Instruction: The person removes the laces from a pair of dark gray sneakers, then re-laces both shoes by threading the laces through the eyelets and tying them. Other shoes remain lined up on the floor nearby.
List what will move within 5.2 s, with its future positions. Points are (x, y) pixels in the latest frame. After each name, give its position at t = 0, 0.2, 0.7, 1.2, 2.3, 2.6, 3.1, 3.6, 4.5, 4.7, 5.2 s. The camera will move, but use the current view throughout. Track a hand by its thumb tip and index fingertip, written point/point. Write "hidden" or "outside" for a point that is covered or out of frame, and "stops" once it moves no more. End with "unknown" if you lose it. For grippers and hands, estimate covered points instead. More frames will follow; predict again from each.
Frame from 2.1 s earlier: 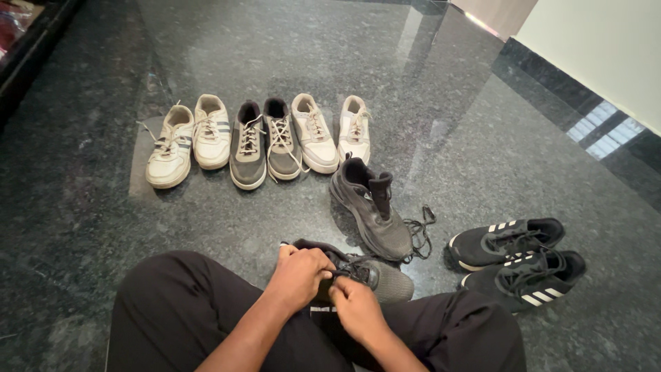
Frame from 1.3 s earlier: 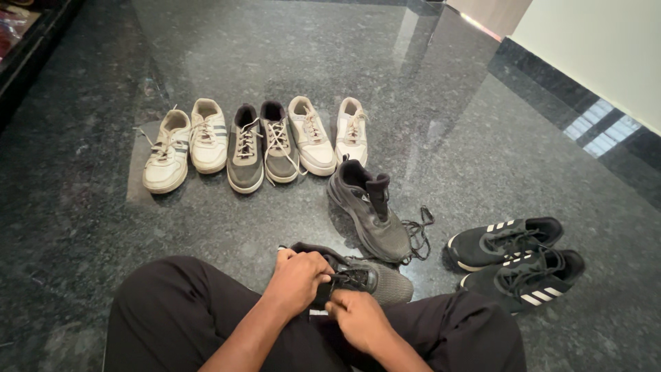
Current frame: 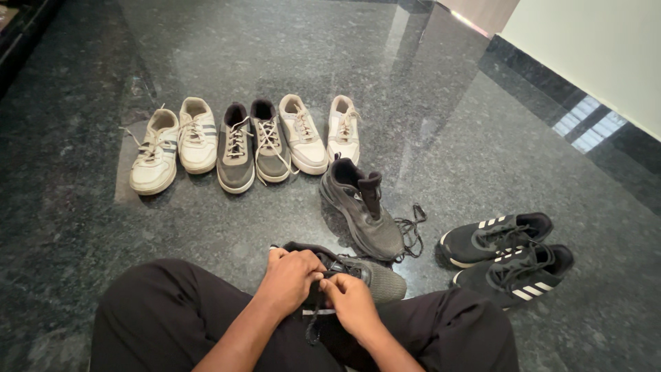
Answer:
dark gray sneaker: (342, 274) (341, 274) (339, 274) (329, 275) (320, 266) (323, 265) (324, 266) (320, 267) stops
black shoelace: (321, 288) (328, 282) (334, 278) (335, 272) (328, 251) (330, 250) (329, 253) (325, 255) (317, 260) (317, 262) (316, 267)
left hand: (318, 274)/(320, 274) (319, 274)/(320, 274) (319, 290)/(324, 266) (310, 274)/(320, 273) (316, 260)/(314, 256) (317, 257)/(313, 252) (314, 256)/(316, 248) (308, 262)/(313, 238) (310, 250)/(309, 222) (304, 258)/(308, 235) (307, 253)/(310, 234)
right hand: (322, 281)/(326, 297) (324, 292)/(328, 303) (316, 304)/(323, 310) (340, 276)/(341, 269) (335, 256)/(334, 239) (342, 242)/(342, 248) (335, 257)/(338, 253) (325, 264)/(332, 250) (317, 262)/(321, 263) (316, 264)/(316, 269) (311, 276)/(319, 282)

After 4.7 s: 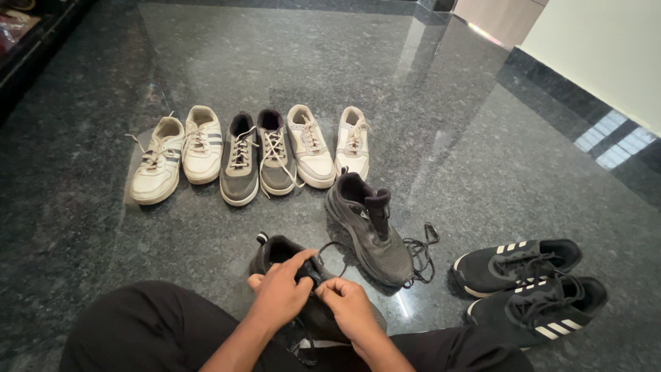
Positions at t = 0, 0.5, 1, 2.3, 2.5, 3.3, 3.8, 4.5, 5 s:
black shoelace: (318, 288) (316, 295) (312, 298) (318, 289) (316, 303) (318, 288) (318, 303) (316, 290) (317, 288)
right hand: (317, 291)/(316, 296) (310, 305)/(319, 312) (305, 326)/(317, 333) (317, 292)/(324, 294) (302, 352)/(307, 351) (317, 293)/(321, 298) (315, 350)/(320, 349) (315, 288)/(326, 294) (320, 290)/(322, 299)

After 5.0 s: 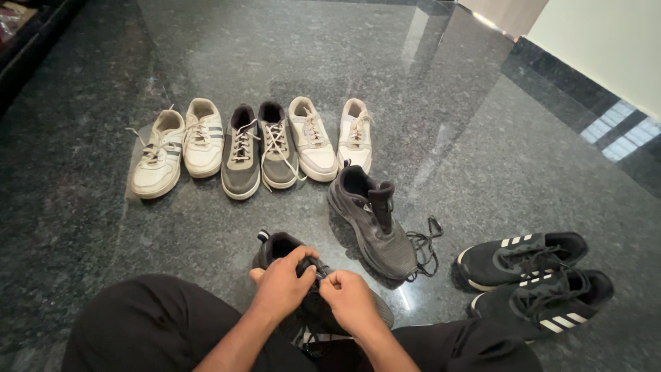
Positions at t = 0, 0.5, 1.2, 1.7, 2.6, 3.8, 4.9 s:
black shoelace: (321, 281) (319, 294) (330, 275) (334, 274) (332, 275) (347, 275) (348, 273)
left hand: (314, 272)/(315, 260) (313, 264)/(315, 252) (311, 273)/(317, 246) (311, 274)/(319, 256) stops
right hand: (324, 283)/(326, 292) outside (334, 274)/(333, 266) (340, 262)/(340, 268) (333, 274)/(336, 270) (394, 251)/(396, 252) (409, 253)/(412, 251)

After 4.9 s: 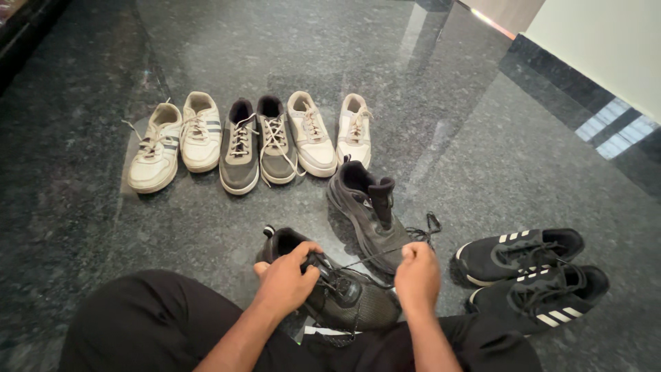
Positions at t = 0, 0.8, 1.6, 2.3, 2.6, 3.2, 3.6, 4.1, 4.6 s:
black shoelace: (347, 269) (332, 273) (344, 268) (338, 281) (338, 279) (338, 278) (347, 273) (346, 271) (342, 276)
left hand: (315, 271)/(319, 253) (316, 271)/(320, 251) (315, 271)/(320, 249) (316, 269)/(310, 247) (315, 268)/(310, 248) (315, 269)/(313, 249) (316, 268)/(315, 252) (316, 268)/(314, 254) (330, 274)/(327, 267)
right hand: (408, 248)/(411, 246) (335, 274)/(337, 261) (361, 257)/(364, 254) (341, 286)/(340, 280) (343, 280)/(344, 278) (346, 286)/(345, 277) (372, 261)/(377, 249) (368, 256)/(373, 257) (346, 281)/(347, 268)

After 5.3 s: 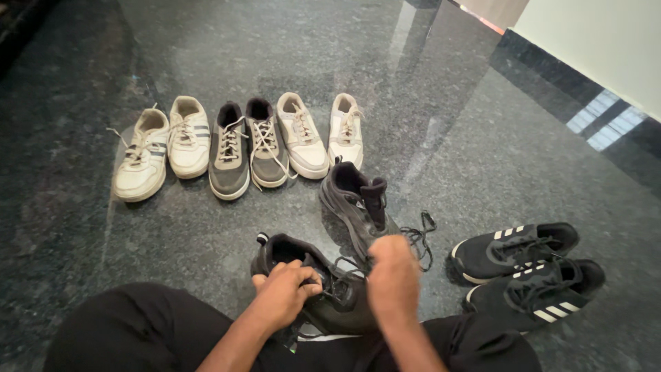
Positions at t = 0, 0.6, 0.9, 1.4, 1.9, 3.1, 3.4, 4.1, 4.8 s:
black shoelace: (343, 274) (333, 284) (332, 288) (347, 277) (339, 282) (346, 274) (346, 276) (333, 289) (332, 293)
left hand: (319, 291)/(317, 288) (318, 298)/(319, 290) (319, 301)/(320, 293) (321, 299)/(322, 293) (319, 298)/(320, 291) (319, 299)/(319, 292) (327, 294)/(322, 286) (321, 283)/(328, 257) (317, 284)/(325, 255)
right hand: (377, 253)/(375, 251) (338, 288)/(334, 278) (337, 290)/(333, 282) (386, 261)/(385, 256) (349, 278)/(348, 275) (366, 260)/(367, 260) (354, 269)/(361, 272) (332, 287)/(340, 293) (318, 341)/(328, 347)

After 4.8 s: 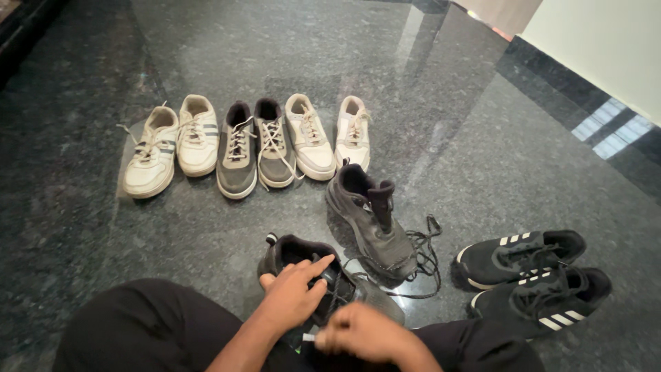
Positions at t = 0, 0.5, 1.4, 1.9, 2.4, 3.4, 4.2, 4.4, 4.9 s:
black shoelace: (337, 293) (333, 289) (328, 296) (341, 295) (344, 295) (344, 291) (351, 296) (352, 294) (343, 295)
left hand: (323, 284)/(331, 255) (322, 284)/(331, 255) (317, 284)/(329, 259) (321, 283)/(331, 258) (326, 280)/(331, 257) (328, 286)/(338, 281) (328, 304)/(334, 300) stops
right hand: (322, 341)/(333, 348) (331, 299)/(332, 303) (331, 323)/(337, 322) (375, 290)/(376, 289) (371, 282)/(367, 276) (353, 276)/(358, 277) (373, 265)/(371, 265) (380, 264)/(378, 256) (356, 287)/(349, 284)

